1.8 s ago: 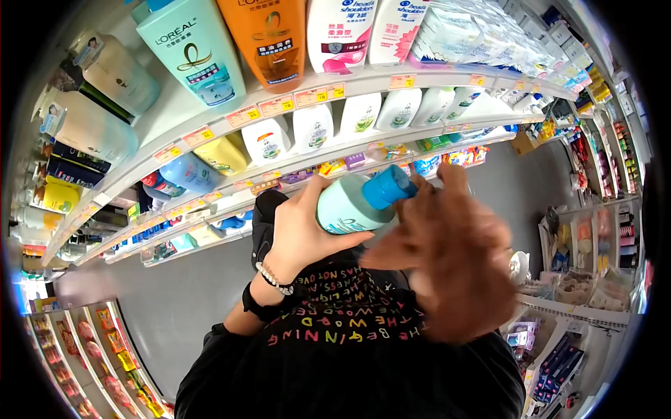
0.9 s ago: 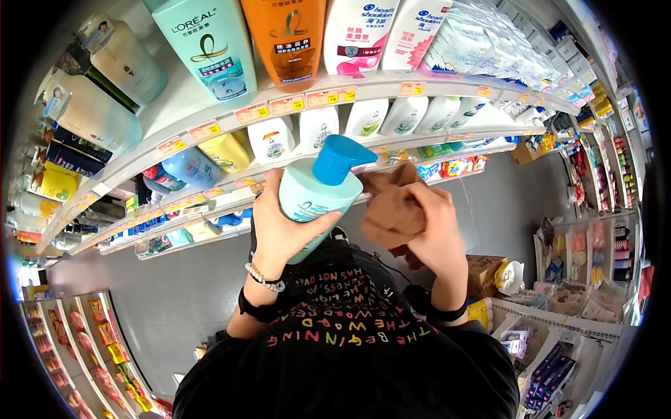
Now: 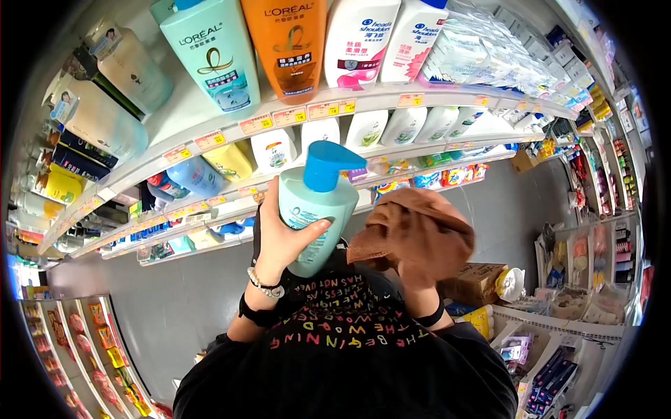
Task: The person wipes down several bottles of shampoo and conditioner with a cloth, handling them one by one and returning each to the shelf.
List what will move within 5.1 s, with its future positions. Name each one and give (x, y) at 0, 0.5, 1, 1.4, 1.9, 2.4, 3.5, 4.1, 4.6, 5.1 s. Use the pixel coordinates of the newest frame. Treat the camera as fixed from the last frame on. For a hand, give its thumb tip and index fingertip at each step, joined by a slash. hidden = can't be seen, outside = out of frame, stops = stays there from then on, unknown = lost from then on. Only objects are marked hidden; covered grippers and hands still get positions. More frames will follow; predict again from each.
mint green L'Oreal pump bottle: (315, 213) (308, 182) (330, 183) (361, 261) (275, 189) (256, 188) (159, 58) (169, 47) (190, 23) (203, 8)
brown cloth: (416, 233) (383, 236) (390, 223) (346, 211) (422, 191) (347, 228) (417, 207) (407, 211) (382, 219) (388, 215)
left hand: (331, 217)/(301, 177) (286, 191)/(274, 140) (292, 161)/(319, 140) (371, 217)/(359, 179) (267, 226)/(260, 171) (270, 232)/(236, 175) (173, 56)/(148, 44) (184, 75)/(168, 58) (202, 55)/(194, 32) (217, 47)/(220, 16)
right hand: (389, 205)/(416, 187) (347, 237)/(357, 218) (353, 245)/(351, 208) (340, 206)/(338, 161) (480, 162)/(451, 131) (313, 254)/(309, 232) (414, 188)/(426, 175) (411, 192)/(420, 179) (381, 200)/(390, 181) (384, 199)/(394, 178)

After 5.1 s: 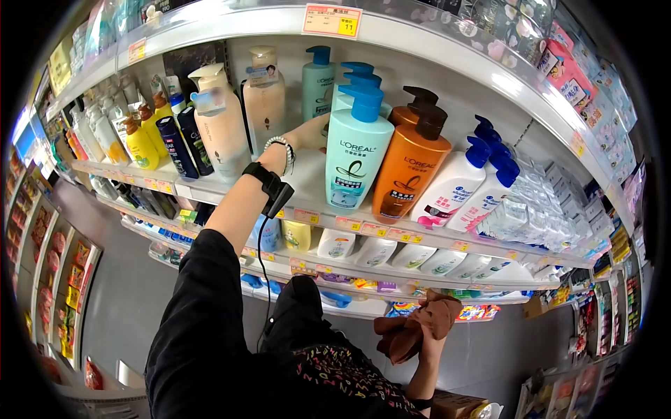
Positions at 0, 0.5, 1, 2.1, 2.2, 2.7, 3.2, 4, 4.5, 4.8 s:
mint green L'Oreal pump bottle: (344, 100) (350, 93) (349, 93) (351, 91) (352, 92) (352, 91) (353, 90) (366, 81) stops
brown cloth: (416, 327) (413, 325) (418, 327) (412, 326) (413, 327) (416, 328) (416, 330) (420, 324) (430, 321) (424, 320)
left hand: (341, 141)/(352, 114) (350, 144)/(362, 120) (346, 137)/(352, 119) (348, 136)/(356, 117) (348, 136)/(356, 119) (350, 121)/(357, 110) (349, 119)/(358, 111) (330, 108)/(297, 89) (335, 107)/(319, 94) (329, 109)/(314, 103)
right hand: (418, 314)/(430, 301) (412, 312)/(419, 307) (418, 313)/(425, 307) (411, 314)/(415, 312) (411, 316)/(416, 314) (415, 318)/(419, 315) (416, 319)/(420, 319) (418, 315)/(423, 313) (429, 310)/(431, 309) (422, 308)/(428, 307)

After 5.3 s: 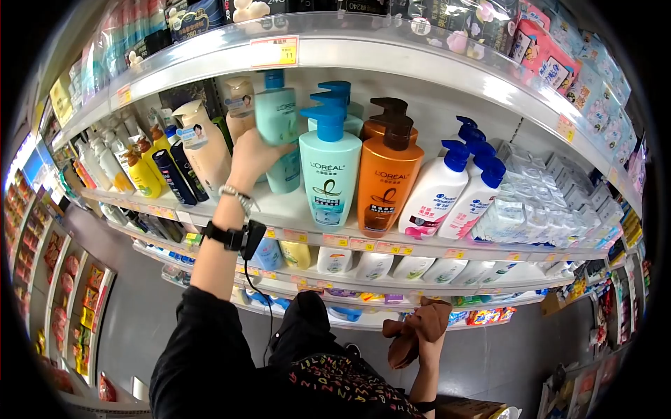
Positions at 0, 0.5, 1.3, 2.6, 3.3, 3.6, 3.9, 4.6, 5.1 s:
mint green L'Oreal pump bottle: (278, 131) (272, 261) (351, 309) (325, 297) (311, 272) (297, 270) (303, 255) (383, 322) (375, 366)
brown cloth: (416, 330) (416, 329) (416, 322) (359, 268) (407, 233) (341, 255) (316, 306) (450, 353) (441, 363)
left hand: (292, 144)/(275, 138) (297, 285)/(280, 257) (351, 325)/(342, 300) (333, 316)/(335, 291) (309, 302)/(305, 272) (310, 307)/(311, 268) (319, 289)/(315, 266) (374, 342)/(371, 309) (354, 382)/(381, 356)
right hand: (412, 318)/(419, 314) (418, 319)/(425, 307) (401, 310)/(421, 281) (357, 262)/(358, 247) (393, 235)/(394, 214) (312, 255)/(336, 231) (311, 306)/(318, 297) (410, 324)/(452, 301) (407, 376)/(409, 348)

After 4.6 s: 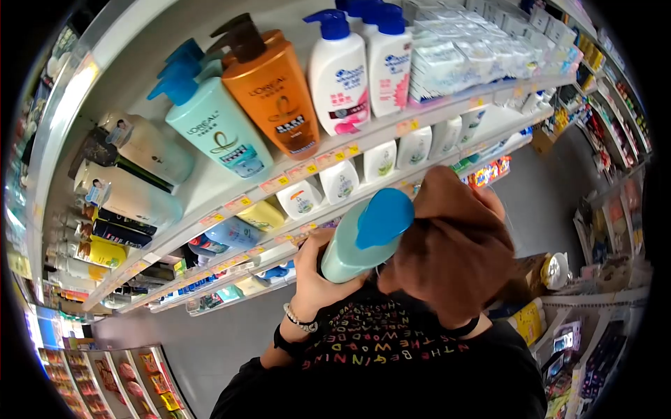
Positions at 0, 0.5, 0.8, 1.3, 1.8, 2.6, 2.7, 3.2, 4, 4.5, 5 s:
mint green L'Oreal pump bottle: (356, 243) (380, 294) (385, 301) (343, 247) (354, 253) (308, 290) (306, 291) (318, 278) (147, 169) (171, 149) (172, 136)
brown cloth: (451, 246) (441, 268) (447, 276) (404, 258) (411, 275) (390, 262) (386, 261) (379, 248) (434, 241) (448, 245) (429, 252)
left hand: (365, 267)/(339, 235) (370, 320)/(381, 279) (357, 336)/(393, 284) (336, 271)/(337, 232) (319, 266)/(339, 233) (316, 332)/(276, 210) (295, 344)/(269, 212) (322, 325)/(343, 240) (163, 152)/(130, 158) (185, 140)/(158, 138) (193, 149)/(168, 137)
right hand: (382, 233)/(416, 181) (409, 299)/(388, 268) (410, 304)/(394, 256) (362, 280)/(359, 247) (373, 283)/(365, 261) (374, 270)/(365, 252) (368, 272)/(357, 256) (365, 275)/(354, 264) (444, 219)/(435, 211) (450, 233)/(452, 218) (429, 237)/(429, 223)

